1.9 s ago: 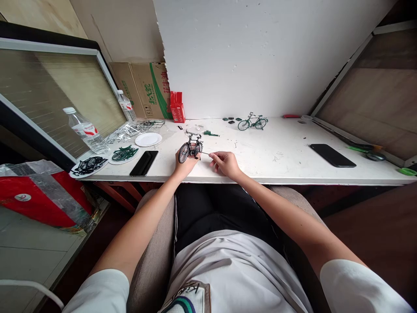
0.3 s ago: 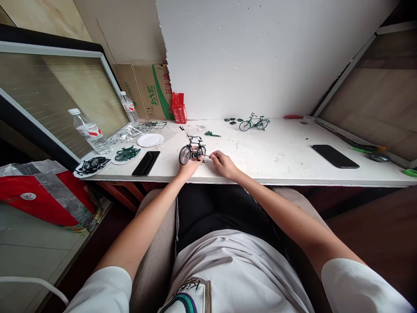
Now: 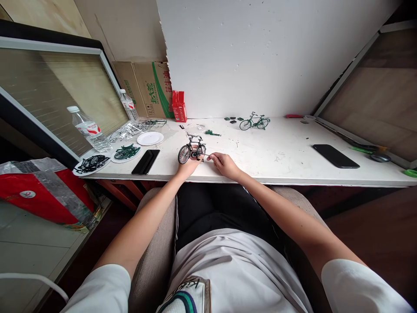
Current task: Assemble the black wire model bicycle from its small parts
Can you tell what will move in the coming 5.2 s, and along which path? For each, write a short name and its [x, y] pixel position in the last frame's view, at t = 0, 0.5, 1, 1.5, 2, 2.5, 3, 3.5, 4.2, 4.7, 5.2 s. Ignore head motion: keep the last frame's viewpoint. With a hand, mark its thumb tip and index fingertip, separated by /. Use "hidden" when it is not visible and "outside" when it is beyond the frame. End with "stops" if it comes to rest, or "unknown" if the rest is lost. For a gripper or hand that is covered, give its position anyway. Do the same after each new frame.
black wire model bicycle: [192, 150] [195, 153] [194, 153] [193, 151] [193, 152] [188, 148] [192, 149] [195, 147] [200, 146] [198, 145] [195, 145]
small thin screwdriver: [208, 156] [210, 156] [210, 155] [208, 155] [209, 155] [225, 144] [227, 143] [225, 143] [223, 144] [220, 147] [228, 141]
right hand: [210, 155]/[208, 161] [212, 153]/[210, 163] [210, 155]/[212, 156] [210, 156]/[209, 162] [210, 155]/[210, 164] [218, 146]/[221, 153] [212, 155]/[224, 151] [211, 156]/[226, 151] [209, 160]/[222, 154] [208, 160]/[220, 156] [220, 150]/[229, 148]

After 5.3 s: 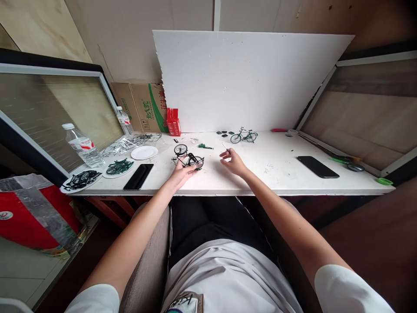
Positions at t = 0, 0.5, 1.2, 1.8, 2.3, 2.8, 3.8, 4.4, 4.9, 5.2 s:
small thin screwdriver: [227, 152] [228, 154] [235, 152] hidden hidden hidden hidden [229, 161] stops
right hand: [221, 161]/[226, 156] [231, 158]/[230, 159] [231, 155]/[233, 157] [230, 156]/[230, 157] [227, 158]/[228, 161] [228, 159]/[223, 161] [224, 159]/[224, 161] [207, 166]/[209, 168] stops

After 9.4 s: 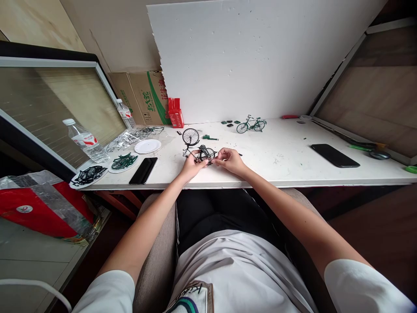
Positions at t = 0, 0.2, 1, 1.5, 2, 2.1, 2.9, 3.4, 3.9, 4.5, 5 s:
black wire model bicycle: [198, 150] [199, 150] [197, 150] [197, 151] [198, 151] [198, 151] [198, 151] [198, 151] [196, 150] [184, 150] [188, 148]
left hand: [210, 160]/[201, 152] [210, 161]/[202, 152] [210, 160]/[203, 153] [212, 162]/[204, 153] [212, 163]/[203, 153] [212, 163]/[203, 153] [212, 163]/[204, 153] [212, 164]/[204, 153] [211, 162]/[201, 153] [203, 154]/[194, 151] [205, 156]/[196, 151]
right hand: [212, 161]/[219, 159] [211, 163]/[218, 160] [211, 161]/[217, 156] [212, 159]/[212, 157] [212, 159]/[212, 158] [212, 159]/[212, 158] [211, 159]/[212, 158] [211, 159]/[212, 158] [222, 146]/[222, 148] [216, 142]/[215, 141] [214, 148]/[215, 149]

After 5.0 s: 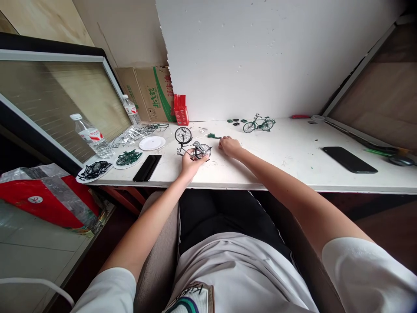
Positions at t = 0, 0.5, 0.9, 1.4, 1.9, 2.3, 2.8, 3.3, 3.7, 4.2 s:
black wire model bicycle: [192, 147] [195, 147] [195, 147] [196, 148] [197, 147] [197, 148] [200, 148] [199, 148] [201, 149] [203, 150]
left hand: [210, 155]/[200, 150] [212, 157]/[201, 151] [212, 157]/[202, 151] [213, 159]/[202, 151] [213, 159]/[202, 151] [213, 160]/[202, 151] [214, 161]/[204, 152] [214, 161]/[204, 152] [214, 163]/[205, 153] [217, 166]/[207, 154]
right hand: [219, 147]/[220, 148] [218, 138]/[220, 143] [218, 154]/[217, 152] [220, 154]/[221, 155] [227, 149]/[230, 150] [223, 153]/[222, 152] [221, 155]/[221, 154] [221, 154]/[220, 154] [217, 157]/[218, 157] [215, 160]/[215, 160]

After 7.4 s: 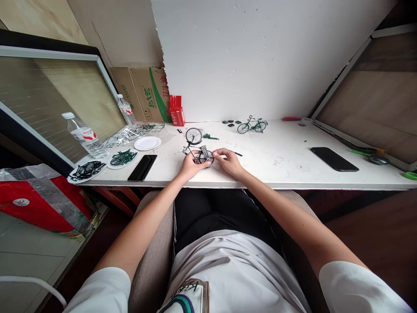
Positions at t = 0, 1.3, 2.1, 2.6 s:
small thin screwdriver: [237, 153] [237, 153] [216, 150] [214, 156]
right hand: [214, 153]/[214, 156] [233, 152]/[237, 144] [220, 153]/[217, 151] [217, 158]/[214, 156]

